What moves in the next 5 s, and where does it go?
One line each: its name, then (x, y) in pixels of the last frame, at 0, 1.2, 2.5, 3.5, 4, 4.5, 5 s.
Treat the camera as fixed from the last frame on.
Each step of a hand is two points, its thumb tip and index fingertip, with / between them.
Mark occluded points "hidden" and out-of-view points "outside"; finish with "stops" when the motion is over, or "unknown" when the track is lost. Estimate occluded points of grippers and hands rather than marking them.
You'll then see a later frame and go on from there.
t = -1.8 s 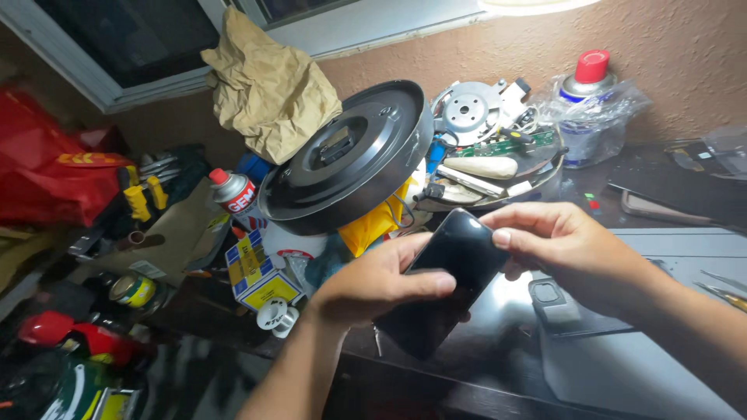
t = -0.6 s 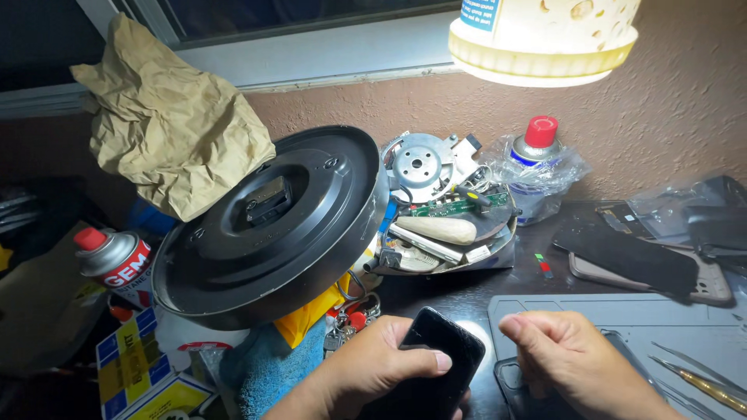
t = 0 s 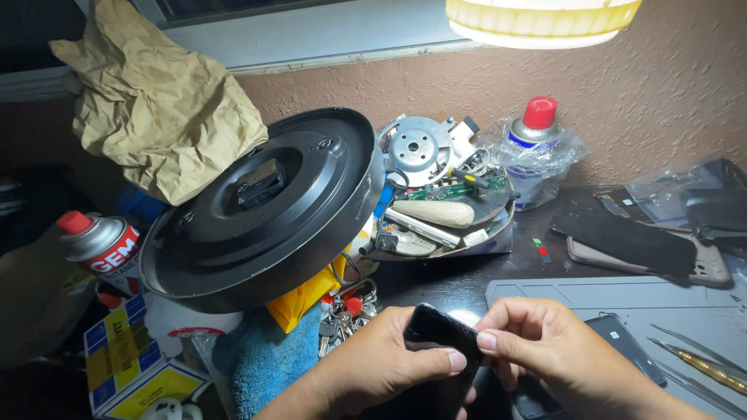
black smartphone: (430, 379) (433, 392) (419, 375) (392, 370) (403, 396) (407, 403) (406, 406)
left hand: (466, 365)/(474, 361) (466, 385)/(476, 372) (459, 366)/(468, 349) (439, 330)/(437, 319) (454, 367)/(443, 349) (458, 377)/(451, 359) (465, 401)/(460, 377)
right hand: (478, 340)/(483, 348) (480, 359)/(457, 347) (648, 241)/(476, 271) (651, 349)/(548, 373) outside (634, 379)/outside (546, 295)/(577, 383)

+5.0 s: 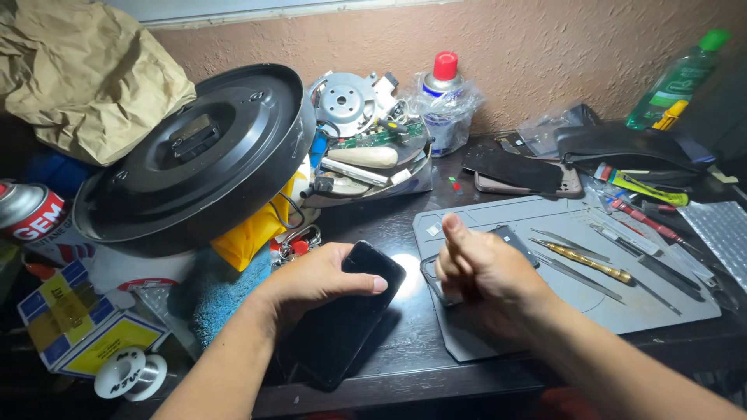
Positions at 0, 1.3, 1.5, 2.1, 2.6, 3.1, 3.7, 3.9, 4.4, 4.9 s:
black smartphone: (345, 315) (349, 314) (351, 315) (346, 302) (352, 302) (362, 307) (350, 303) (358, 306) (348, 303) (353, 309)
left hand: (391, 301)/(388, 288) (386, 292)/(388, 284) (386, 292)/(389, 285) (381, 271)/(381, 262) (381, 270)/(384, 260) (389, 279)/(388, 273) (382, 281)/(383, 271) (389, 285)/(382, 281) (381, 284)/(386, 273) (383, 289)/(385, 280)
right hand: (447, 212)/(471, 273) (460, 161)/(426, 205) (435, 186)/(457, 218) (409, 226)/(421, 263) (395, 252)/(384, 260) (392, 253)/(415, 268) (388, 252)/(390, 268) (383, 250)/(405, 269) (405, 217)/(416, 251) (384, 263)/(381, 269)

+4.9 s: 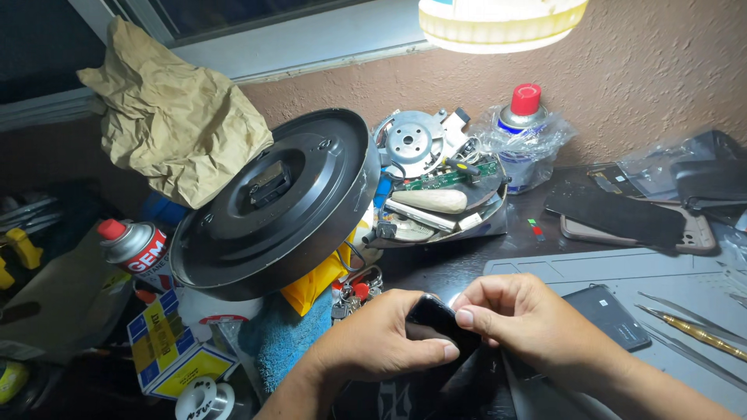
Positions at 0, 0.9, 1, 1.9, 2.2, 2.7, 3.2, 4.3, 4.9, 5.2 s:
black smartphone: (420, 366) (433, 369) (431, 371) (409, 361) (409, 361) (412, 363) (420, 374) (443, 371) (451, 385) (446, 386)
left hand: (454, 350)/(457, 338) (466, 358)/(468, 347) (463, 358)/(467, 341) (445, 344)/(448, 324) (444, 345)/(447, 328) (447, 345)/(455, 327) (452, 362)/(456, 342) (476, 353)/(477, 355) (479, 374)/(480, 364) (468, 384)/(480, 369)
right hand: (456, 315)/(452, 322) (462, 272)/(457, 309) (469, 269)/(463, 296) (476, 266)/(524, 301) (463, 305)/(464, 279) (458, 289)/(454, 306) (473, 273)/(518, 304) (456, 298)/(460, 313) (476, 252)/(457, 276) (472, 268)/(479, 299)

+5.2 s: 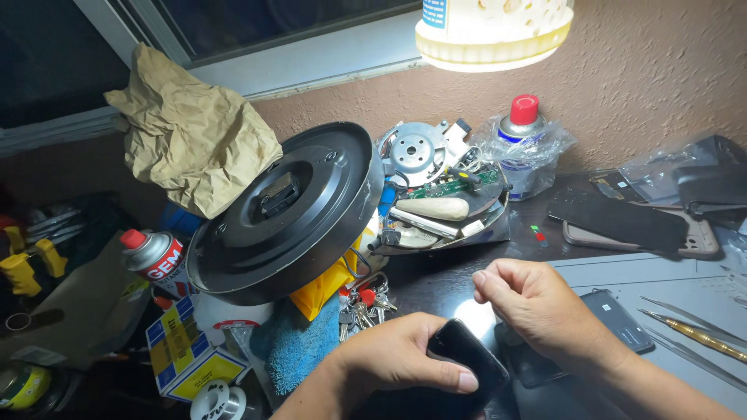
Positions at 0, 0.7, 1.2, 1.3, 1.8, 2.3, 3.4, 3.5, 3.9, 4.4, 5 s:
black smartphone: (449, 390) (430, 374) (430, 374) (428, 374) (427, 378) (443, 371) (460, 386) (453, 380) (453, 377) (456, 383) (447, 377)
left hand: (471, 387)/(483, 374) (463, 363)/(469, 348) (461, 362)/(467, 345) (462, 362)/(468, 345) (460, 365)/(466, 350) (466, 351)/(467, 344) (487, 366)/(490, 361) (478, 358)/(480, 358) (477, 354)/(484, 354) (484, 370)/(489, 358) (474, 353)/(471, 347)
right hand: (475, 275)/(482, 305) (479, 274)/(494, 304) (470, 300)/(461, 274) (478, 282)/(457, 274) (483, 268)/(509, 314) (455, 309)/(443, 313) (452, 296)/(475, 320) (457, 302)/(455, 316) (466, 310)/(451, 310) (484, 267)/(468, 294) (463, 314)/(454, 308)

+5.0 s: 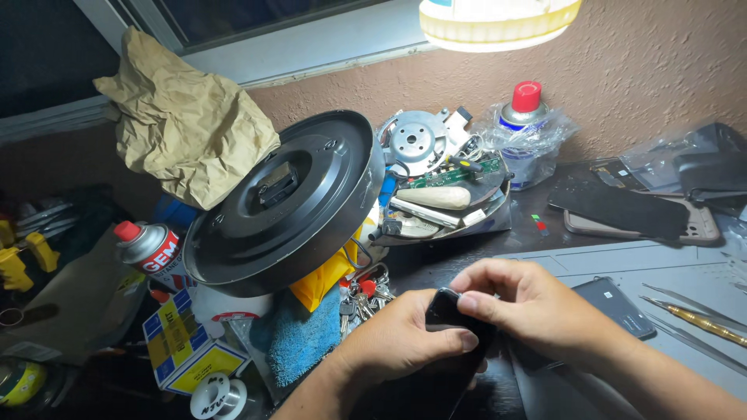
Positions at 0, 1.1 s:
black smartphone: (447, 364) (464, 383)
left hand: (474, 339)/(471, 334) (494, 370)/(499, 363)
right hand: (462, 301)/(453, 296) (463, 261)/(488, 315)

